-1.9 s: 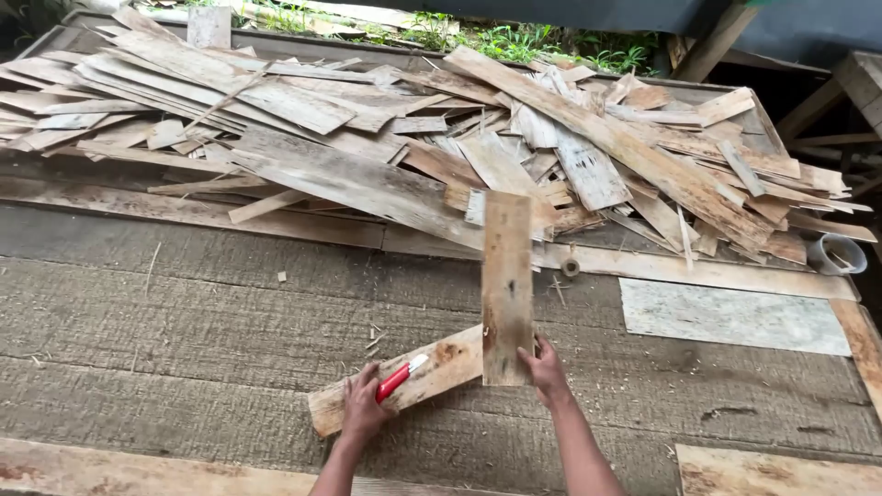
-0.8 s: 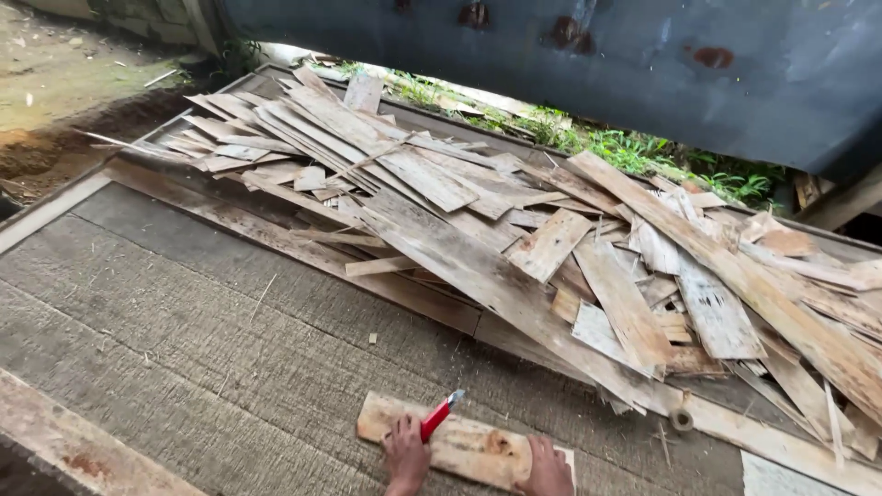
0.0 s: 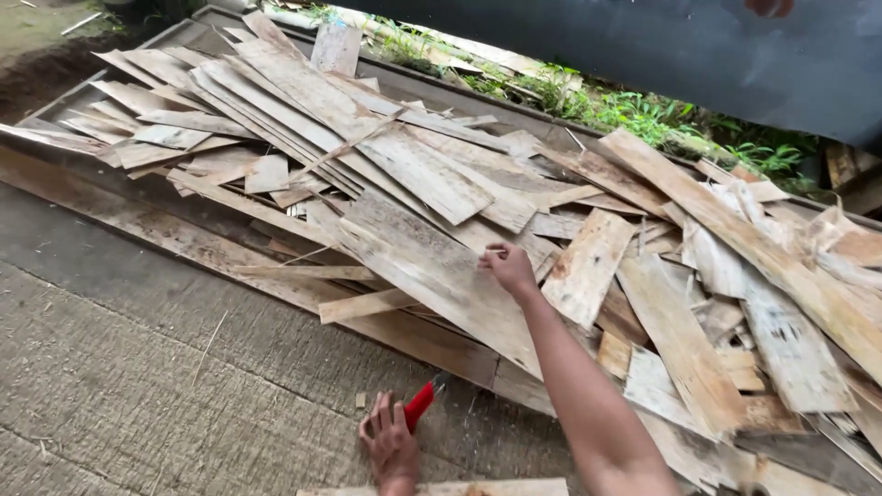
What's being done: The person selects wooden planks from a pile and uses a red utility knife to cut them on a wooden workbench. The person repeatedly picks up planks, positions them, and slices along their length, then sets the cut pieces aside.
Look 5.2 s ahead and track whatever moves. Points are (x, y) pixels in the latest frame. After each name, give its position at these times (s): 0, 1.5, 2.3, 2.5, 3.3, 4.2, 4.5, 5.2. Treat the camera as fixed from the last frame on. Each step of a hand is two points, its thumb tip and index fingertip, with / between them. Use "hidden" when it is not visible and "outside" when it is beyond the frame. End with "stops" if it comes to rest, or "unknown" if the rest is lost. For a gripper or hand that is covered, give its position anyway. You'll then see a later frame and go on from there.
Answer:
red utility knife: (420, 402) (420, 396) (421, 422) (451, 412) (473, 402) (404, 391) (415, 405) (429, 415)
long wide split plank: (361, 131) (387, 161) (562, 253) (556, 247) (469, 291) (277, 378) stops
long pale plank with gray-green stains: (338, 149) (338, 149) (338, 149) (338, 149) (338, 149) (338, 149) (338, 149) (383, 174)
left hand: (416, 427)/(403, 404) (410, 421)/(400, 398) (435, 437)/(431, 430) (470, 424)/(469, 428) (525, 426)/(515, 416) (395, 416)/(399, 398) (421, 412)/(411, 393) (426, 422)/(418, 401)
right hand: (486, 250)/(484, 249) (512, 277)/(520, 252) (700, 495)/(719, 477) outside outside (533, 459)/(535, 446) (538, 320)/(532, 315) (550, 283)/(537, 288)

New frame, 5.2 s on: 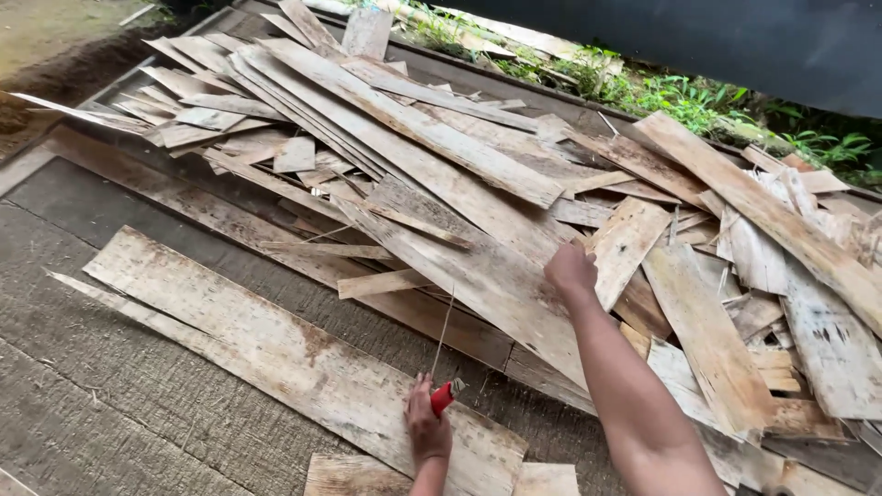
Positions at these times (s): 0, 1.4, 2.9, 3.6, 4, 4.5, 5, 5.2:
red utility knife: (442, 397) (446, 397) outside outside outside outside outside outside
long pale plank with gray-green stains: (402, 156) (404, 141) outside outside outside outside outside outside
left hand: (439, 403)/(432, 383) (443, 406)/(433, 383) outside outside outside outside outside outside
right hand: (569, 271)/(555, 276) (529, 220)/(542, 226) outside outside outside outside outside outside

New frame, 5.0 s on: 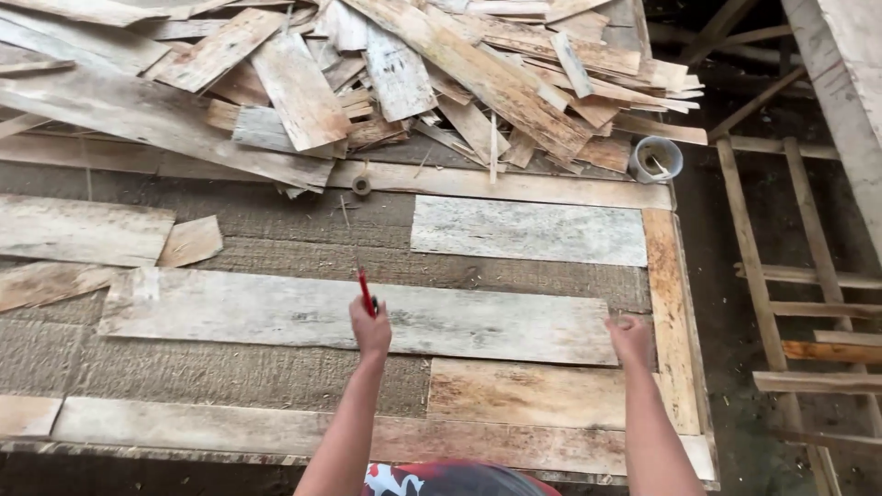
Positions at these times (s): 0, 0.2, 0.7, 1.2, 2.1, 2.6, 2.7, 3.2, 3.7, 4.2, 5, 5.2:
red utility knife: (365, 292) (387, 315) (409, 296) (408, 261) (395, 283) (347, 308) (376, 322) (405, 330) (402, 316) (375, 300) (336, 262) (336, 260)
long pale plank with gray-green stains: (358, 314) (354, 317) (363, 309) (336, 352) (279, 337) (100, 383) (98, 380) (77, 384) (86, 325) (104, 317) (148, 315) (148, 315)
left hand: (383, 301)/(374, 299) (398, 337)/(382, 331) (408, 311)/(395, 303) (414, 284)/(407, 280) (380, 314)/(379, 291) (336, 344)/(338, 329) (366, 355)/(370, 341) (322, 365)/(322, 326) (298, 282)/(310, 271) (332, 283)/(336, 258) stops
right hand: (601, 318)/(618, 318) (592, 339)/(614, 336) (612, 323)/(619, 311) (620, 329)/(616, 309) (570, 329)/(574, 326) (418, 319)/(413, 311) (388, 337)/(392, 333) (393, 328)/(391, 331) (399, 305)/(402, 311) (366, 299)/(374, 297) (324, 274)/(335, 278) (326, 272)/(336, 276)

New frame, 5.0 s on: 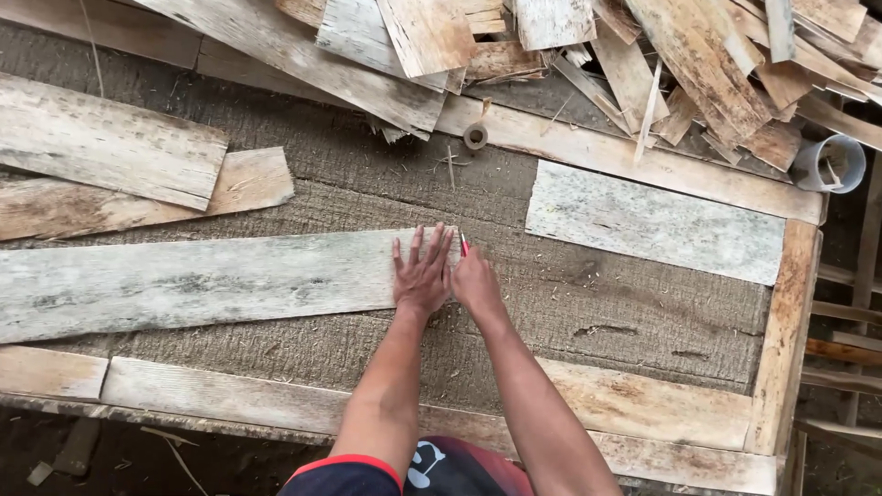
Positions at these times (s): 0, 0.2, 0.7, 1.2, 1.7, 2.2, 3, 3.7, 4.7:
red utility knife: (466, 251) (464, 248) (464, 248) (468, 263) (465, 247) (465, 254) (467, 275) (469, 292) (478, 276)
right hand: (455, 267)/(459, 268) (455, 263)/(459, 265) (445, 267)/(462, 267) (454, 276)/(464, 280) (456, 263)/(465, 266) (452, 269)/(466, 270) (459, 297)/(467, 296) (465, 315)/(468, 309) (471, 292)/(473, 291)

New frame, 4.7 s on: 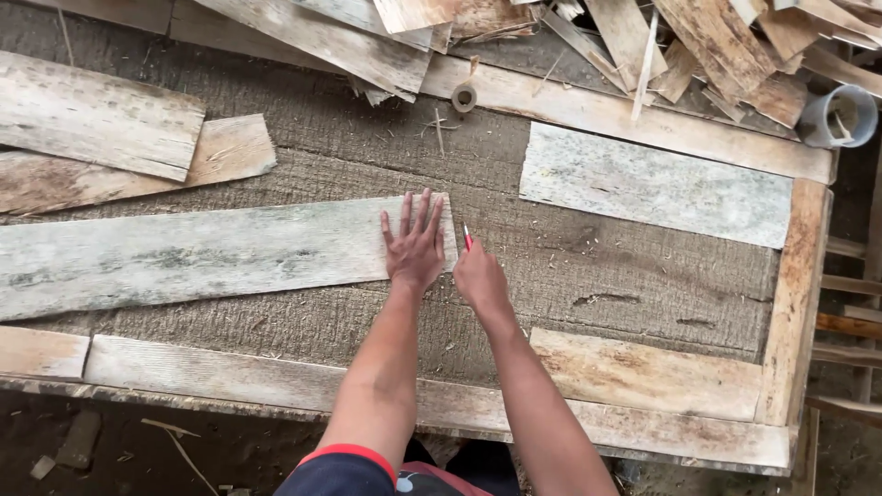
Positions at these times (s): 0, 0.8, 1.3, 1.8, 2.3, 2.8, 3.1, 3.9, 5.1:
red utility knife: (469, 242) (459, 240) (474, 256) (457, 235) (471, 267) (458, 241) (459, 242) (462, 280) (466, 297)
right hand: (462, 258)/(464, 260) (448, 259)/(456, 261) (469, 270)/(471, 273) (445, 251)/(453, 252) (467, 284)/(469, 286) (449, 253)/(459, 262) (452, 261)/(458, 264) (461, 300)/(464, 297) (469, 307)/(470, 311)

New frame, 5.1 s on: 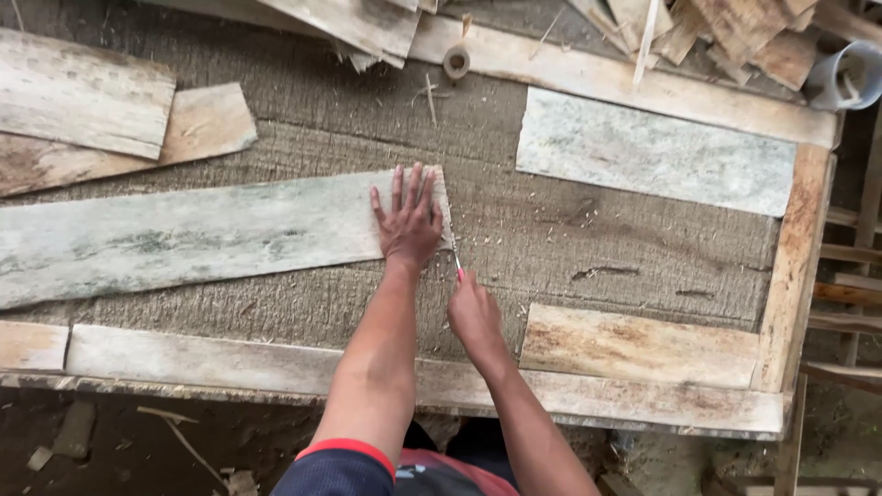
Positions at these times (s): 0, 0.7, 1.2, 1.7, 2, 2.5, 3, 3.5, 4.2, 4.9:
red utility knife: (460, 274) (463, 258) (461, 252) (463, 273) (467, 260) (474, 248) (458, 216) (464, 257) (463, 250) (458, 227)
left hand: (437, 204)/(433, 172) (445, 234)/(445, 203) stops
right hand: (463, 285)/(464, 289) (460, 271)/(460, 276) (457, 275)/(461, 274) (463, 299)/(464, 296) (466, 277)/(466, 278) (470, 263)/(469, 265) (449, 240)/(457, 241) (459, 277)/(466, 276) (460, 272)/(464, 272) (450, 247)/(454, 249)

